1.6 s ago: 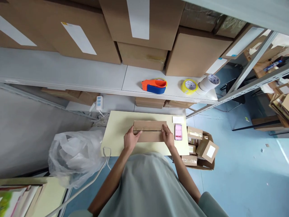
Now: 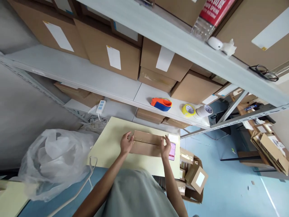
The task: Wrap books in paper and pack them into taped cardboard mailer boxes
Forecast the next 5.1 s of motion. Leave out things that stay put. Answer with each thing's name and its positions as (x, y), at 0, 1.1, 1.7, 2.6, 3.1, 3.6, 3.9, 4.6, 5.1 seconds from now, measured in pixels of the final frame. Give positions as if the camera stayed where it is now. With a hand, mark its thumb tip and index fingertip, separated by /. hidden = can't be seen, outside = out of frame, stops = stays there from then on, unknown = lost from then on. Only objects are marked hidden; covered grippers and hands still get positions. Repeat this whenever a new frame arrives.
brown cardboard mailer box: (147, 144) (143, 146) (143, 146) (143, 146) (139, 145) (143, 146) (144, 146) stops
orange and blue tape dispenser: (161, 104) (151, 121) (140, 140) (138, 155) (134, 142) (131, 141) (132, 142) (147, 144) (154, 146)
left hand: (133, 134)/(133, 132) (125, 126)/(129, 120) (118, 141)/(123, 139) (117, 144)/(123, 146) (129, 138)/(129, 142) unknown
right hand: (162, 137)/(162, 136) (149, 127)/(155, 119) (139, 149)/(140, 140) (133, 156)/(147, 158) (128, 140)/(141, 145) (124, 139)/(139, 144) (125, 141)/(141, 144) (141, 143)/(154, 145) (150, 145)/(157, 146)

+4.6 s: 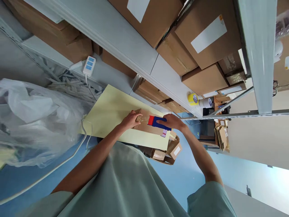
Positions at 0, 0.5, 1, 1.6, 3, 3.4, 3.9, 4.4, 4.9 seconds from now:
brown cardboard mailer box: (148, 123) (148, 123) (151, 124) (152, 123) (153, 123) (153, 123) (152, 123) (143, 120) (134, 116)
orange and blue tape dispenser: (159, 122) (158, 125) (155, 124) (179, 130) (172, 131) (167, 131) (169, 126) (163, 128) (151, 131)
left hand: (139, 123)/(142, 116) (138, 124)/(139, 117) (145, 118)/(133, 112) (144, 116)/(133, 112) (144, 117)/(135, 112) (145, 116)/(135, 111) (141, 116)/(137, 119) (125, 119)/(124, 117) (111, 125)/(114, 122)
right hand: (154, 121)/(164, 125) (155, 124)/(159, 125) (155, 123)/(156, 123) (176, 129)/(178, 132) (171, 131)/(172, 131) (167, 131)/(166, 131) (171, 126)/(168, 129) (166, 128)/(159, 129) (152, 131)/(147, 133)

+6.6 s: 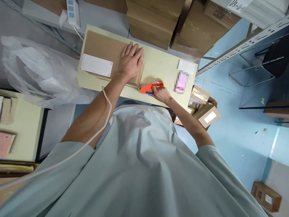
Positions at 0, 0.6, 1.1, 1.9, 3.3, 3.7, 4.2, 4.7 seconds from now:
brown cardboard mailer box: (112, 60) (111, 61) (112, 62) (123, 63) (119, 69) (118, 64) stops
orange and blue tape dispenser: (152, 87) (150, 88) (150, 89) (142, 97) (138, 95) (128, 95) (161, 81) (154, 76)
left hand: (147, 60)/(144, 61) (149, 60)/(143, 66) (147, 64)/(148, 55) (148, 78)/(152, 73) (136, 53)/(134, 47) (143, 69)/(143, 67) stops
right hand: (148, 93)/(152, 87) (147, 94)/(152, 88) (146, 94)/(151, 90) (146, 100)/(142, 98) (141, 99)/(139, 96) (124, 97)/(122, 99) (159, 85)/(162, 83) (153, 80)/(153, 76)

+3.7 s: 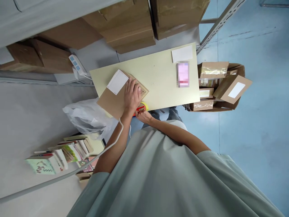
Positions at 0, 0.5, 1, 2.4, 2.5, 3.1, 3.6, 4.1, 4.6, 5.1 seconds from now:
orange and blue tape dispenser: (141, 109) (162, 83) (153, 83) (160, 82) (157, 83) (150, 99) (148, 103) (164, 75) (163, 76) (154, 77)
left hand: (140, 88)/(140, 83) (141, 88)/(142, 85) (141, 89)/(141, 85) (142, 102)/(144, 94) (144, 103)/(146, 96) (132, 89)/(126, 81) (135, 82)/(136, 77) (141, 88)/(143, 85) (148, 96)/(148, 91) (148, 96)/(148, 91)
right hand: (139, 113)/(138, 114) (161, 89)/(163, 84) (154, 87)/(153, 82) (160, 88)/(161, 82) (157, 90)/(157, 83) (154, 102)/(150, 100) (151, 104)/(147, 103) (162, 82)/(163, 74) (162, 77)/(167, 76) (153, 82)/(154, 76)

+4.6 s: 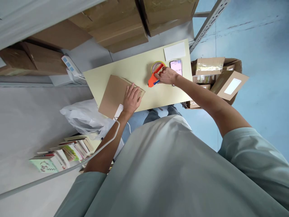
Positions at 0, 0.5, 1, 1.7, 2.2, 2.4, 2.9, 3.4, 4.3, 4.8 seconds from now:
brown cardboard mailer box: (120, 98) (120, 97) (116, 99) (109, 104) (109, 104) (109, 104) (115, 102) (114, 92) (123, 93) (103, 98)
orange and blue tape dispenser: (156, 75) (148, 76) (146, 75) outside outside outside stops
left hand: (141, 97)/(142, 91) (142, 96)/(142, 91) (140, 97)/(144, 89) (81, 41)/outside (59, 41)/(35, 12) (94, 61)/(88, 52) (119, 69)/(118, 71) (90, 77)/(96, 76) (116, 93)/(122, 92) (114, 97)/(113, 84)
right hand: (155, 76)/(161, 75) (146, 82)/(148, 76) (142, 80)/(147, 77) (78, 12)/outside outside (117, 42)/(123, 27) (144, 92)/(141, 94) (146, 90)/(145, 83) (139, 88)/(142, 70) (125, 97)/(126, 81)

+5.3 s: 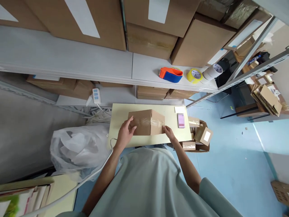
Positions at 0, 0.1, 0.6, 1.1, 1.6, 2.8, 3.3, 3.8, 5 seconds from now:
brown cardboard mailer box: (147, 122) (143, 122) (142, 121) (157, 115) (157, 120) stops
white label sheet: (179, 110) (179, 110) (179, 110) (179, 110) (179, 110) (178, 109) (177, 109) (180, 107) (186, 105)
left hand: (135, 125)/(135, 116) (132, 126)/(133, 117) (130, 121)/(127, 123) (143, 118)/(143, 116) (140, 133)/(142, 129) (173, 113)/(170, 108) (174, 112)/(170, 107) (177, 107)/(175, 110) (182, 110)/(181, 107)
right hand: (163, 124)/(162, 128) (160, 124)/(161, 130) (155, 120)/(157, 122) (168, 118)/(169, 121) (168, 132)/(169, 134) (181, 111)/(180, 111) (182, 111)/(180, 111) (182, 109)/(182, 110) (191, 106)/(189, 108)

